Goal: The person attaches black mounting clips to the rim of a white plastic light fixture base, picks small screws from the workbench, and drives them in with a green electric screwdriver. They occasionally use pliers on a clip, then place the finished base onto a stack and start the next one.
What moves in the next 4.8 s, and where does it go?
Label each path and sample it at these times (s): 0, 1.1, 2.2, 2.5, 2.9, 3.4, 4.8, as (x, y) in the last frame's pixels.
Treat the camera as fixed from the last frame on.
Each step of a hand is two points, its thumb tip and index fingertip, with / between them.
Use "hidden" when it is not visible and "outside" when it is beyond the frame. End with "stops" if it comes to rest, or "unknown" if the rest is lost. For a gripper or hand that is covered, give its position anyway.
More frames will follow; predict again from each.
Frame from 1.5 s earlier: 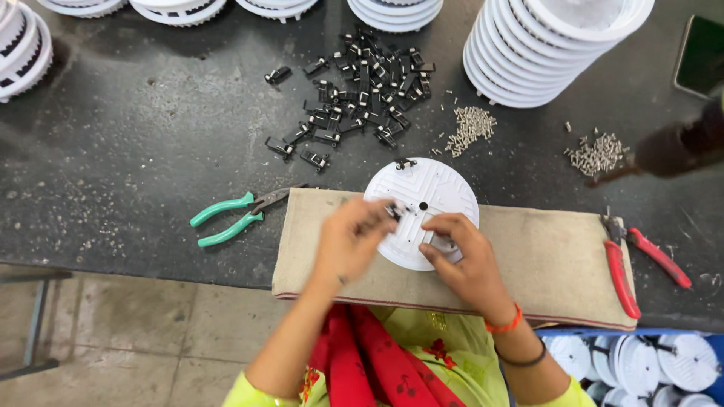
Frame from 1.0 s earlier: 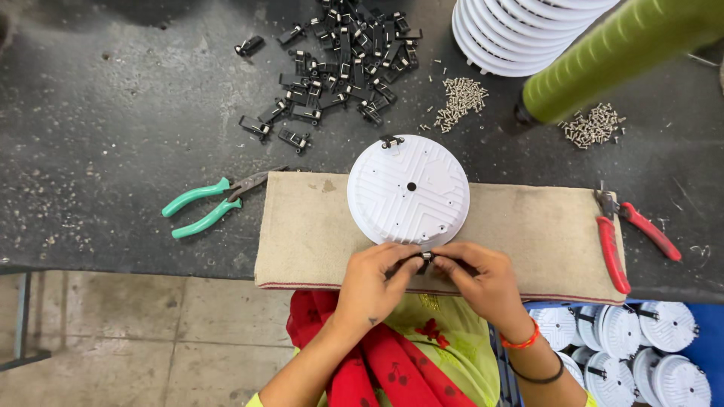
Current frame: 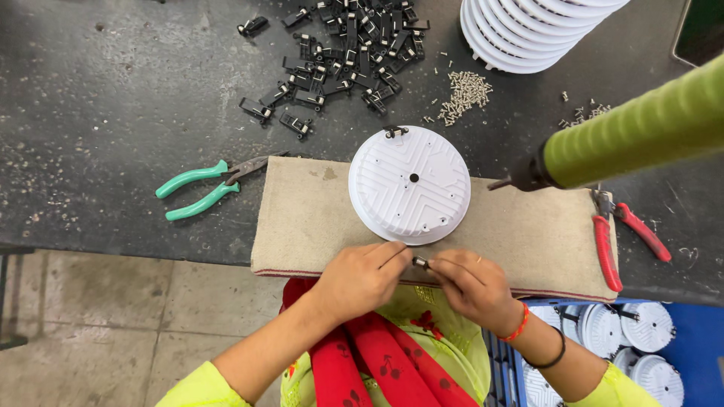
black spring mounting clip: (420, 263) (438, 257) (446, 294) (488, 288) (460, 290) (420, 292) (399, 311)
red-handled cutting pliers: (620, 228) (620, 228) (620, 228) (620, 228) (620, 228) (624, 227) (476, 324)
left hand: (399, 271)/(406, 255) (420, 242)/(430, 258) (444, 268)/(442, 265) (402, 234)/(411, 231) (480, 293)/(484, 275) (446, 289)/(449, 275) (437, 323)/(440, 319)
right hand: (437, 268)/(435, 260) (454, 265)/(444, 264) (450, 294)/(454, 286) (496, 292)/(484, 291) (486, 297)/(478, 278) (611, 244)/(633, 210) (465, 340)/(458, 290)

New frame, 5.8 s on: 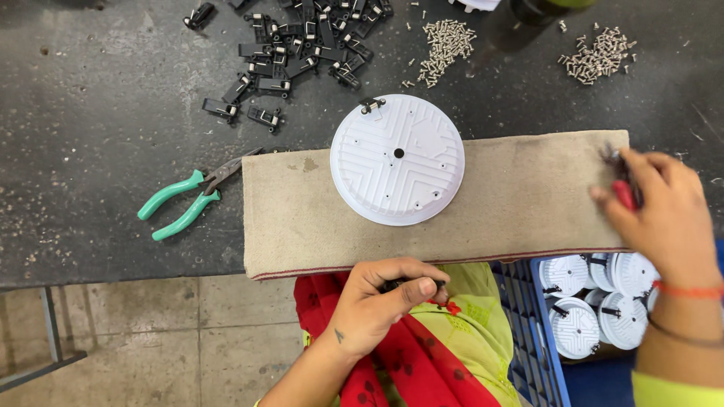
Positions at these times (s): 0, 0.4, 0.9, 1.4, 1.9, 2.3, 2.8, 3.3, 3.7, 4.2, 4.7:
black spring mounting clip: (409, 285) (454, 275) (411, 272) (417, 261) (429, 267) (445, 278) (443, 270) (443, 270) (454, 281) (440, 230) (448, 226)
red-handled cutting pliers: (624, 187) (647, 181) stops
left hand: (428, 285)/(443, 281) (443, 276)/(455, 278) (396, 234)/(423, 211) (417, 260)/(413, 239) (427, 280)/(422, 261) (442, 286)/(432, 274) (439, 284)/(429, 271) (439, 288)/(432, 270) (444, 291)/(438, 279) (427, 236)/(430, 228) (435, 234)/(433, 225)
right hand: (598, 197)/(620, 160) (467, 290)/(462, 264) (428, 297)/(434, 281) (456, 270)/(454, 258) (460, 273)/(459, 263) (470, 278)/(467, 272) (471, 272)/(464, 257) (467, 271)/(474, 260) (472, 279)/(467, 273) (459, 225)/(455, 219) (467, 229)/(464, 219)

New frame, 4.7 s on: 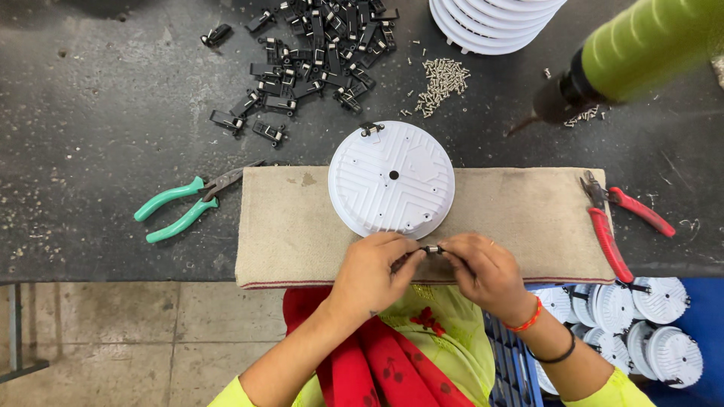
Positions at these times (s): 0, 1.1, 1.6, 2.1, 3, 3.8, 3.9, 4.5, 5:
black spring mounting clip: (431, 250) (434, 256) (429, 281) (443, 250) hidden (429, 237) (428, 236) (418, 219) (413, 219)
left hand: (418, 257)/(417, 248) (411, 241)/(425, 253) (426, 288)/(423, 287) (429, 241)/(407, 234) (452, 206)/(455, 199) (422, 227)/(424, 219) (421, 229)/(423, 219) (413, 210)/(408, 212) (406, 218)/(406, 220)
right hand: (450, 254)/(447, 244) (445, 263)/(435, 262) (438, 284)/(435, 286) (434, 255)/(442, 250) (420, 256)/(426, 248) (439, 209)/(435, 202) (438, 208)/(436, 204) (561, 69)/(545, 55) (468, 86)/(465, 76)

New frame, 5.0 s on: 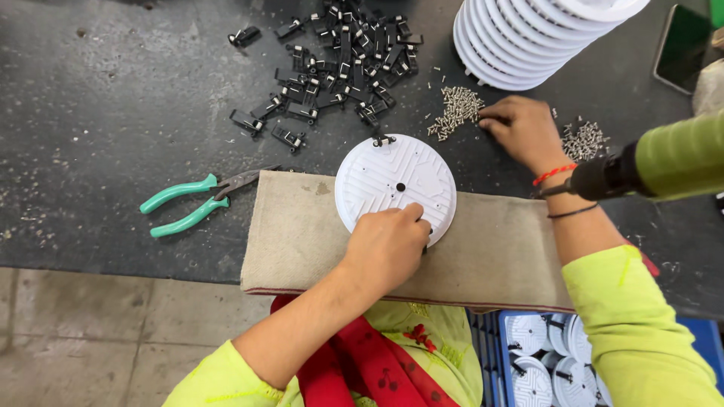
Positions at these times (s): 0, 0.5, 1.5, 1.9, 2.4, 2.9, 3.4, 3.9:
green electric screwdriver: (681, 158) (681, 158) (596, 174) (558, 235) (554, 241) (554, 221) (577, 208) (681, 203)
left hand: (414, 240)/(414, 242) (416, 240)/(415, 240) (419, 240)/(417, 242) (421, 236)/(418, 239) (423, 236)/(420, 239) (424, 236)/(422, 237) (424, 242)/(421, 241) (427, 110)/(431, 113)
right hand: (482, 119)/(480, 109) (478, 119)/(479, 115) (616, 232)/(623, 216) (569, 240)/(577, 222) (580, 245)/(592, 220) (562, 244)/(578, 206) (595, 207)/(599, 175) (694, 189)/(694, 162)

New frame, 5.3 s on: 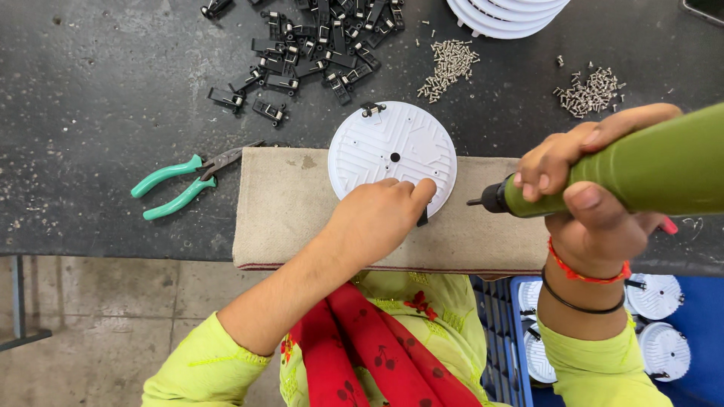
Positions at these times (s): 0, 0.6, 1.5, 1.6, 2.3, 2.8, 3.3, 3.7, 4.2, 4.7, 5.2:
white round light fixture base: (393, 162) (393, 162) (393, 162) (393, 162) (393, 162) (393, 162) (393, 162) (400, 197) (389, 222) (454, 258) (694, 194)
black spring mounting clip: (423, 215) (423, 215) (423, 215) (423, 215) (423, 215) (423, 215) (423, 215) (408, 243) (389, 277) hidden hidden
green electric screwdriver: (628, 170) (625, 172) (626, 181) (629, 183) (588, 186) (576, 186) (580, 169) (681, 112) (669, 57) outside outside
left hand: (407, 210)/(412, 198) (432, 214)/(432, 206) (410, 214)/(413, 195) (413, 215)/(418, 199) (428, 222)/(411, 174) (428, 221)/(411, 171) (428, 219)/(409, 171) (416, 273)/(430, 243) (400, 292)/(414, 276) (427, 236)/(426, 212) outside
right hand: (577, 181)/(599, 147) (556, 189)/(576, 153) (551, 202)/(570, 162) (551, 204)/(571, 163) (526, 191)/(542, 162) (487, 179)/(518, 157) (469, 176)/(495, 152) (627, 151)/(629, 107) (577, 187)/(591, 110) (521, 260)/(514, 217) outside

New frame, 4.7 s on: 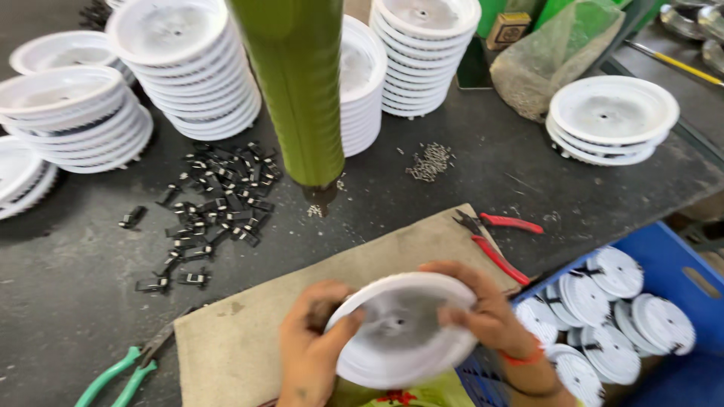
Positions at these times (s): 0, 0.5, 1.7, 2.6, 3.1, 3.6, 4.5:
white round light fixture base: (399, 329) (558, 190) (551, 141) stops
green electric screwdriver: (296, 79) (296, 79) (296, 79) (459, 157) (456, 209) (449, 230) (427, 237)
white round light fixture base: hidden hidden (273, 276) (313, 294) (325, 277) (323, 274) (319, 271)
left hand: (358, 322)/(348, 302) (286, 134)/(280, 108) (193, 253)/(208, 247) (284, 278)/(272, 261) (302, 240)/(300, 233) (304, 234)/(298, 229) (284, 230)/(285, 222)
right hand: (446, 305)/(429, 270) (569, 168)/(565, 162) (590, 138)/(596, 123) (400, 206)/(403, 183) (389, 241)/(395, 222) (383, 258)/(388, 236) (356, 275)/(362, 254)

